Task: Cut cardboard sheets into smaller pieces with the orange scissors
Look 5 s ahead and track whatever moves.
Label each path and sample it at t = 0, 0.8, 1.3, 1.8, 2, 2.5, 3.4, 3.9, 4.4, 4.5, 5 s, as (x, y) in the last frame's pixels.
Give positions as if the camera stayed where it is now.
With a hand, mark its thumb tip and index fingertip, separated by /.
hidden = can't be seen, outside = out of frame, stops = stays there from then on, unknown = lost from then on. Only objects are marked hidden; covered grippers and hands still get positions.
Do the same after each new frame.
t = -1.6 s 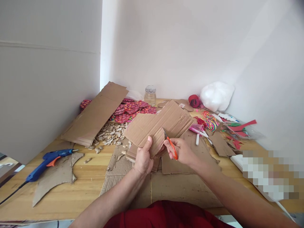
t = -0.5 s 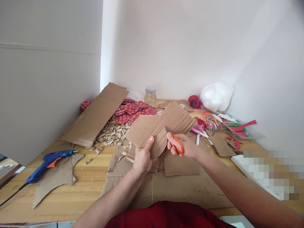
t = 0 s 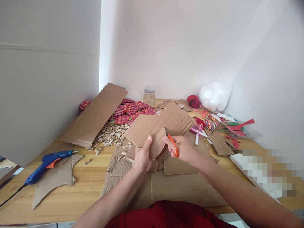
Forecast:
orange scissors: (173, 144) (176, 149) (181, 145) (180, 145) (180, 144) (180, 146) (175, 143) stops
left hand: (151, 135)/(146, 131) (152, 136)/(149, 132) (154, 136)/(152, 133) (154, 136)/(150, 133) (154, 136)/(149, 132) (154, 136)/(149, 133) (156, 138)/(151, 132) (149, 135)/(141, 125) (153, 137)/(153, 133) stops
right hand: (161, 137)/(170, 151) (170, 140)/(172, 156) (175, 134)/(176, 154) (173, 135)/(175, 154) (172, 134)/(175, 153) (174, 136)/(176, 154) (164, 136)/(173, 147) (165, 135)/(173, 147) (167, 130)/(175, 145) stops

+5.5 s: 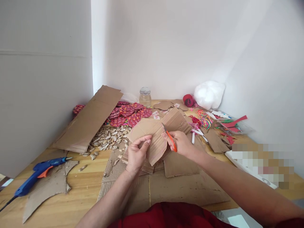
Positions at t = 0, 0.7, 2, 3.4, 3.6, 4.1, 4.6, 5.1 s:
orange scissors: (171, 140) (171, 137) (173, 127) (166, 152) (168, 150) (169, 150) (169, 150) (171, 149)
corrugated cardboard sheet: (159, 132) (156, 134) (160, 123) (145, 130) (148, 131) (153, 133) stops
rounded cardboard piece: hidden hidden (146, 138) (176, 136) stops
left hand: (150, 140)/(149, 137) (151, 140)/(151, 137) (143, 137)/(143, 132) (143, 135)/(141, 132) (148, 138)/(144, 134) (155, 143)/(152, 139) (156, 144)/(154, 143) (154, 143)/(153, 142)
right hand: (160, 134)/(169, 144) (159, 132)/(170, 142) (168, 128)/(171, 128) (161, 151)/(164, 154) (163, 147)/(166, 155) (164, 145)/(167, 154) (163, 145)/(167, 154) (163, 145)/(171, 154)

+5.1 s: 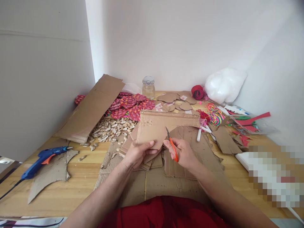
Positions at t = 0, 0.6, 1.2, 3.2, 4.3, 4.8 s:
orange scissors: (172, 148) (169, 152) (172, 157) (174, 159) (170, 165) (164, 163)
corrugated cardboard sheet: (156, 129) (150, 140) (151, 147) (154, 162) (141, 137) (155, 123)
left hand: (153, 140)/(153, 138) (146, 136)/(146, 132) (153, 143)/(151, 137) (159, 150)/(160, 145) (132, 125)/(131, 133) (143, 132)/(140, 137)
right hand: (163, 142)/(171, 152) (160, 152)/(172, 156) (160, 153)/(172, 162) (161, 154)/(172, 168) (162, 159)/(170, 173) (155, 166)/(165, 163)

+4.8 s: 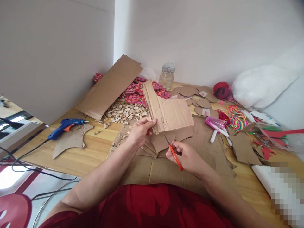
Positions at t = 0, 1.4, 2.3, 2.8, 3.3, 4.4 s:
corrugated cardboard sheet: (172, 114) (180, 126) (182, 128) (184, 127) (186, 131) (190, 133)
left hand: (159, 121)/(153, 125) (165, 137)/(161, 137) (168, 140)/(166, 139) (168, 134)/(164, 133) (171, 138)/(162, 140) (175, 141)/(168, 144)
right hand: (164, 156)/(174, 156) (164, 152)/(176, 158) (164, 150)/(174, 159) (163, 148)/(174, 157) (165, 145)/(172, 156) (167, 143)/(171, 158)

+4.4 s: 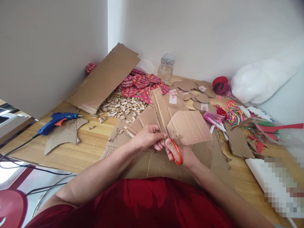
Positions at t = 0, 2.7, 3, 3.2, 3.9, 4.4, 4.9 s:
orange scissors: (175, 149) (165, 173) (173, 174) (245, 111) (250, 144) (265, 150) (263, 150)
corrugated cardboard sheet: (188, 127) (203, 158) stops
pink plastic cup: (213, 118) (213, 118) (213, 118) (213, 118) (216, 119) (212, 120) (206, 114)
white marker: (216, 124) (216, 124) (216, 124) (216, 124) (216, 124) (216, 122) (216, 110)
right hand: (165, 137)/(168, 153) (153, 184)/(157, 176) (162, 178)/(163, 170) (226, 113)/(239, 110) (243, 131)/(244, 136) (254, 137)/(256, 142) (252, 138)/(254, 142)

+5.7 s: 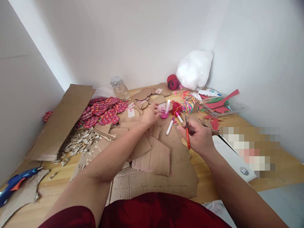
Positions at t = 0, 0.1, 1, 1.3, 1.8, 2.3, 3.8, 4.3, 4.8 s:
orange scissors: (187, 135) (186, 135) (172, 153) (170, 163) (182, 170) (179, 173) (168, 147) (170, 149) (169, 152)
narrow cardboard strip: (104, 132) (104, 132) (98, 122) (96, 118) (186, 132) (184, 128) hidden hidden hidden
right hand: (178, 129)/(184, 130) (178, 129)/(183, 130) (161, 152)/(170, 150) (158, 167)/(167, 159) (166, 165)/(172, 158) (160, 172)/(170, 160) (161, 142)/(165, 139) (165, 147)/(169, 141) (162, 151)/(167, 144)

